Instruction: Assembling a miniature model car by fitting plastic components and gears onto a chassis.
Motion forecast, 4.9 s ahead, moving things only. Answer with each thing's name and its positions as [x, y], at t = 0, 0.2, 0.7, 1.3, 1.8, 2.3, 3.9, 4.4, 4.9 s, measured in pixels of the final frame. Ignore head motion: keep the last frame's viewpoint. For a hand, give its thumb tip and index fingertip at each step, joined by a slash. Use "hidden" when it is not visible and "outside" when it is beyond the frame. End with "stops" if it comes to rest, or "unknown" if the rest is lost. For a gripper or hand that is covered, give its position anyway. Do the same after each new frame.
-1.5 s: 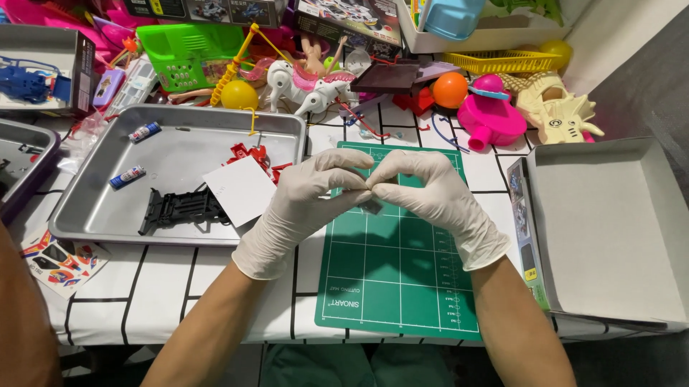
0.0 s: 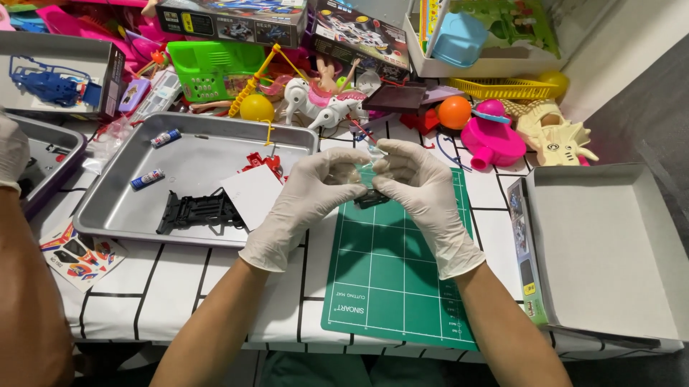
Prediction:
clear plastic bag of small parts: [369, 185] [368, 182] [344, 167] [267, 148] [263, 133] [283, 138] [576, 365] hidden hidden
left hand: [372, 192]/[372, 158] [359, 176]/[357, 159] [318, 153]/[316, 139] [230, 124]/[229, 118] [254, 139]/[252, 119] [264, 143]/[264, 124] [273, 138]/[276, 129] [278, 140]/[278, 131] [252, 124]/[253, 118]
right hand: [367, 183]/[378, 141] [350, 202]/[356, 151] [351, 166]/[352, 150] [279, 125]/[256, 111] [258, 104]/[240, 94] [293, 122]/[291, 100] [649, 353]/[622, 369] unknown

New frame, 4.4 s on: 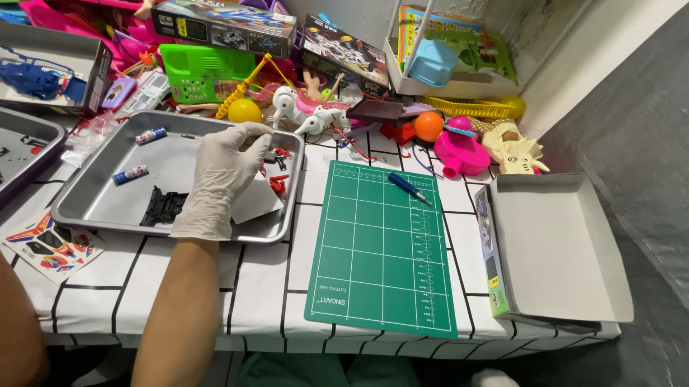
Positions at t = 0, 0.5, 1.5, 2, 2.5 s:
blue screwdriver: [408, 188] [408, 188] [192, 149] [178, 152] [162, 155]
white-backed sticker sheet: [256, 199] [256, 199] [256, 199] [243, 198] [275, 153]
left hand: [269, 139]/[270, 131] [245, 123]/[247, 117] [158, 95]/[160, 86] [171, 94]/[173, 85] [253, 118]/[249, 107]

